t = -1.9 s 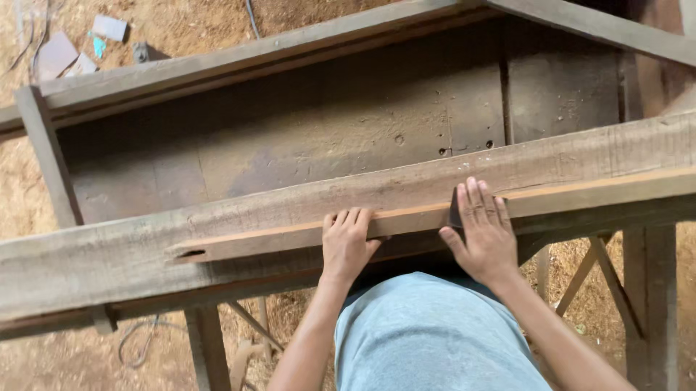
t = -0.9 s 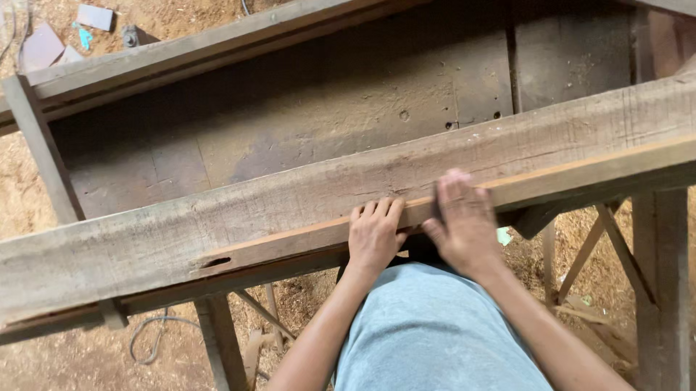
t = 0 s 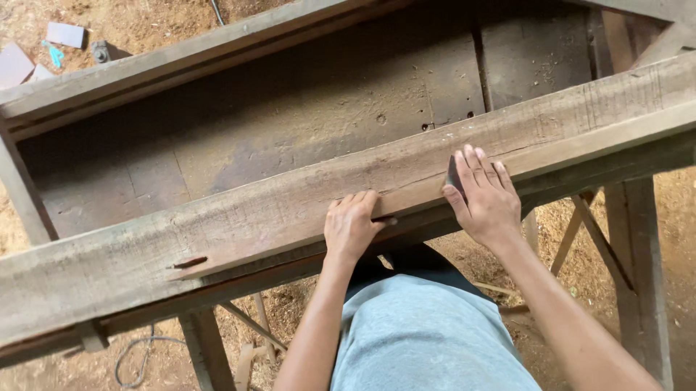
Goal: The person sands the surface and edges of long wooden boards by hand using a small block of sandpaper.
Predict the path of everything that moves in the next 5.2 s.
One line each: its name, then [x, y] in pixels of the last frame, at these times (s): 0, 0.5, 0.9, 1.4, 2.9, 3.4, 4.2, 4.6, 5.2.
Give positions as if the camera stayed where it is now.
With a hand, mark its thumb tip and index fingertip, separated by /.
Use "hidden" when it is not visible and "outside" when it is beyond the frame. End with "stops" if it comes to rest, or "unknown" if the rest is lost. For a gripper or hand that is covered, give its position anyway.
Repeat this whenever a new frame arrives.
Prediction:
narrow wooden board with slotted end: [435, 189] [427, 192] [422, 192] [454, 182] [433, 197] [422, 200] [406, 206] [394, 211] [422, 203]
dark sandpaper block: [460, 177] [451, 184] [444, 184] [410, 194] [452, 185] [466, 182] [430, 198] [414, 205] [390, 213]
left hand: [393, 223]/[374, 205] [386, 219]/[373, 197] [390, 217]/[371, 196] [382, 220]/[373, 192] [399, 224]/[384, 204] [408, 219]/[390, 184] [368, 238]/[351, 208] [369, 240]/[352, 208] [358, 232]/[350, 219]
right hand: [426, 192]/[440, 162] [443, 201]/[437, 164] [423, 209]/[417, 170] [410, 212]/[408, 173] [441, 204]/[437, 168] [442, 199]/[443, 165] [403, 216]/[408, 177] [386, 226]/[396, 183] [381, 231]/[384, 187]

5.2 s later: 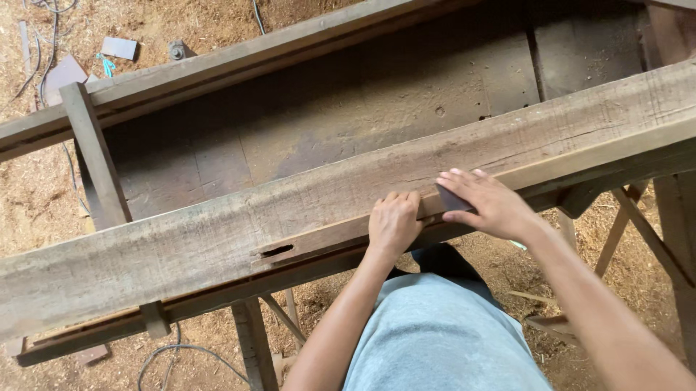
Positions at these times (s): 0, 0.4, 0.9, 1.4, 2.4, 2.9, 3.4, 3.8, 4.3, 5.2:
narrow wooden board with slotted end: [489, 187] [486, 189] [480, 190] [488, 189] [487, 180] [495, 182] [498, 182] [495, 188] [499, 183] [505, 181]
dark sandpaper block: [456, 198] [462, 198] [470, 188] [441, 203] [431, 201] [478, 174] [430, 204] [437, 201] [467, 183] [460, 205]
left hand: [420, 219]/[413, 205] [425, 222]/[415, 207] [422, 225]/[411, 207] [413, 222]/[412, 205] [417, 215]/[410, 206] [424, 221]/[406, 208] [411, 224]/[410, 208] [412, 223]/[413, 204] [420, 223]/[411, 210] [435, 207]/[414, 203]
right hand: [450, 214]/[447, 174] [446, 215]/[443, 175] [448, 207]/[458, 167] [436, 215]/[450, 170] [434, 204]/[444, 165] [445, 191]/[465, 160] [430, 215]/[443, 170] [434, 213]/[452, 171] [438, 208]/[453, 170] [464, 218]/[456, 179]

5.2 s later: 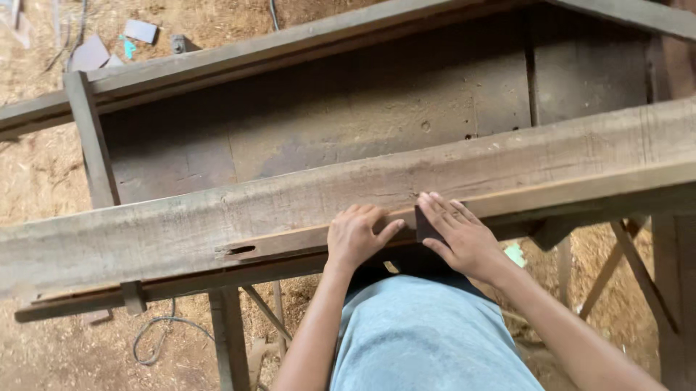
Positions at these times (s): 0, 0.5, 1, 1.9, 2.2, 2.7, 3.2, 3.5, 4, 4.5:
narrow wooden board with slotted end: [475, 206] [472, 208] [459, 205] [446, 212] [433, 218] [435, 214] [408, 221] [401, 222] [415, 216] [411, 219]
dark sandpaper block: [430, 224] [428, 219] [398, 217] [405, 223] [383, 225] [388, 222] [351, 236] [345, 239] [386, 219] [354, 235]
left hand: [402, 224]/[385, 216] [370, 209]/[364, 212] [363, 200]/[361, 211] [399, 256]/[374, 209] [375, 226]/[350, 197] [346, 222]/[342, 212] [328, 217]/[328, 222] [325, 222]/[329, 228] [328, 233]/[331, 224] [327, 240]/[328, 224]
right hand: [432, 238]/[429, 198] [411, 238]/[402, 200] [402, 235]/[392, 200] [395, 247]/[390, 203] [381, 255]/[380, 203] [370, 262]/[364, 200] [352, 265]/[350, 212] [343, 260]/[353, 211] [354, 242]/[377, 202] [358, 254]/[356, 217]

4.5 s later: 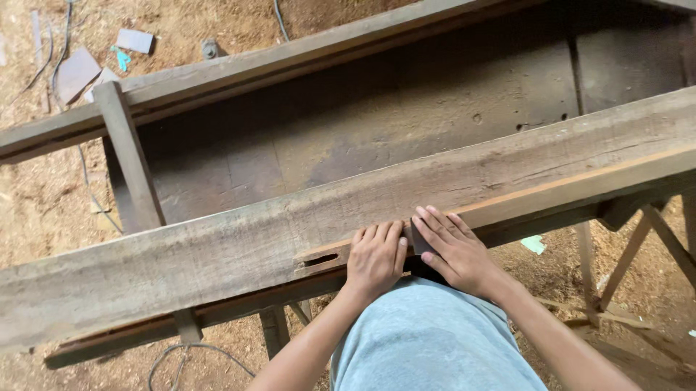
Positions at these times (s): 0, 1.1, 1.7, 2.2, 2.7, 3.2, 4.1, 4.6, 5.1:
narrow wooden board with slotted end: [495, 211] [493, 211] [485, 211] [495, 210] [488, 213] [496, 211] [488, 213] [480, 215] [471, 220]
dark sandpaper block: [425, 234] [415, 234] [421, 230] [416, 230] [434, 226] [408, 230] [433, 226] [398, 234] [396, 234]
left hand: [405, 241]/[400, 224] [397, 231]/[394, 224] [387, 223]/[385, 233] [382, 217]/[379, 223] [375, 217]/[373, 226] [374, 218]/[371, 224] [378, 218]/[376, 223] [377, 223]/[373, 230] [353, 240]/[347, 231]
right hand: [431, 252]/[425, 215] [427, 247]/[406, 203] [427, 247]/[409, 205] [425, 248]/[412, 207] [426, 247]/[410, 207] [425, 249]/[410, 211] [422, 243]/[407, 207] [409, 248]/[393, 212] [397, 254]/[382, 217]

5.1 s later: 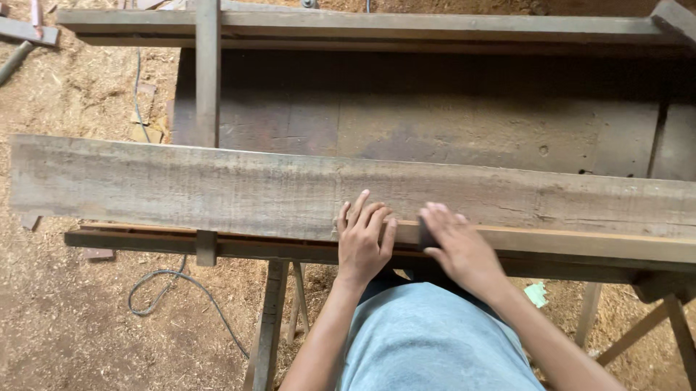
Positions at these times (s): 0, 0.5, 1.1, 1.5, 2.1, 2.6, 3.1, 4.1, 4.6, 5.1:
narrow wooden board with slotted end: [515, 240] [493, 238] [469, 235] [452, 229] [469, 230] [466, 231] [484, 231] [481, 212] [489, 214] [502, 220]
dark sandpaper block: [432, 231] [423, 230] [371, 235] [372, 229] [366, 230] [361, 242] [369, 230] [400, 208] [374, 211] [430, 228]
left hand: [391, 222]/[387, 212] [372, 222]/[365, 206] [326, 232]/[334, 193] [303, 222]/[336, 190] [309, 214]/[337, 188] [314, 217]/[346, 191] [346, 212]/[362, 203] [335, 179]/[362, 188] [325, 178]/[351, 172] [340, 183]/[354, 181]
right hand: [425, 251]/[424, 211] [410, 246]/[408, 205] [356, 264]/[362, 212] [341, 249]/[361, 203] [341, 251]/[366, 206] [339, 263]/[360, 220] [361, 244]/[374, 208] [385, 214]/[406, 182] [374, 221]/[386, 186] [410, 233]/[436, 198]

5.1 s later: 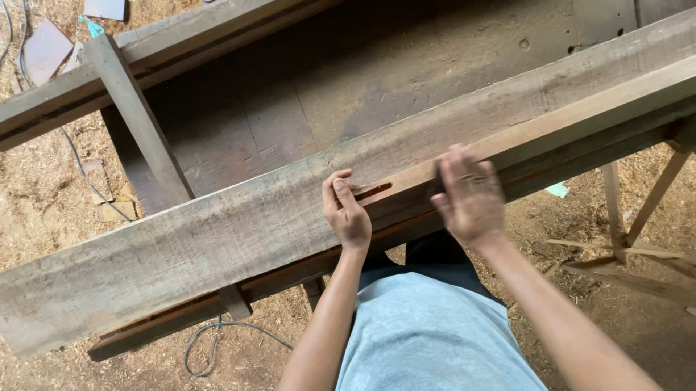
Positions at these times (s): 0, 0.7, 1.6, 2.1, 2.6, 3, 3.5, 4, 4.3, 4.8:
narrow wooden board with slotted end: [522, 139] [522, 152] [554, 144] [570, 139] [583, 133] [576, 127] [594, 112] [573, 127] [562, 125] [557, 123]
dark sandpaper block: [449, 180] [398, 197] [480, 169] [492, 160] [480, 174] [506, 161] [537, 135] [516, 148] [509, 144] [500, 133]
left hand: [337, 177]/[349, 167] [337, 199]/[346, 187] [401, 194]/[396, 175] [422, 183]/[414, 181] [448, 189]/[433, 170] [441, 199]/[444, 162] [450, 189]/[445, 145] [467, 191]/[463, 137] [451, 187]/[456, 135] [469, 181]/[450, 139]
right hand: [431, 195]/[442, 147] [407, 211]/[399, 176] [442, 194]/[440, 155] [476, 175]/[486, 132] [475, 192]/[482, 144] [491, 176]/[494, 125] [504, 160]/[518, 114] [499, 168]/[513, 121] [494, 164]/[496, 121] [493, 155]/[485, 115]

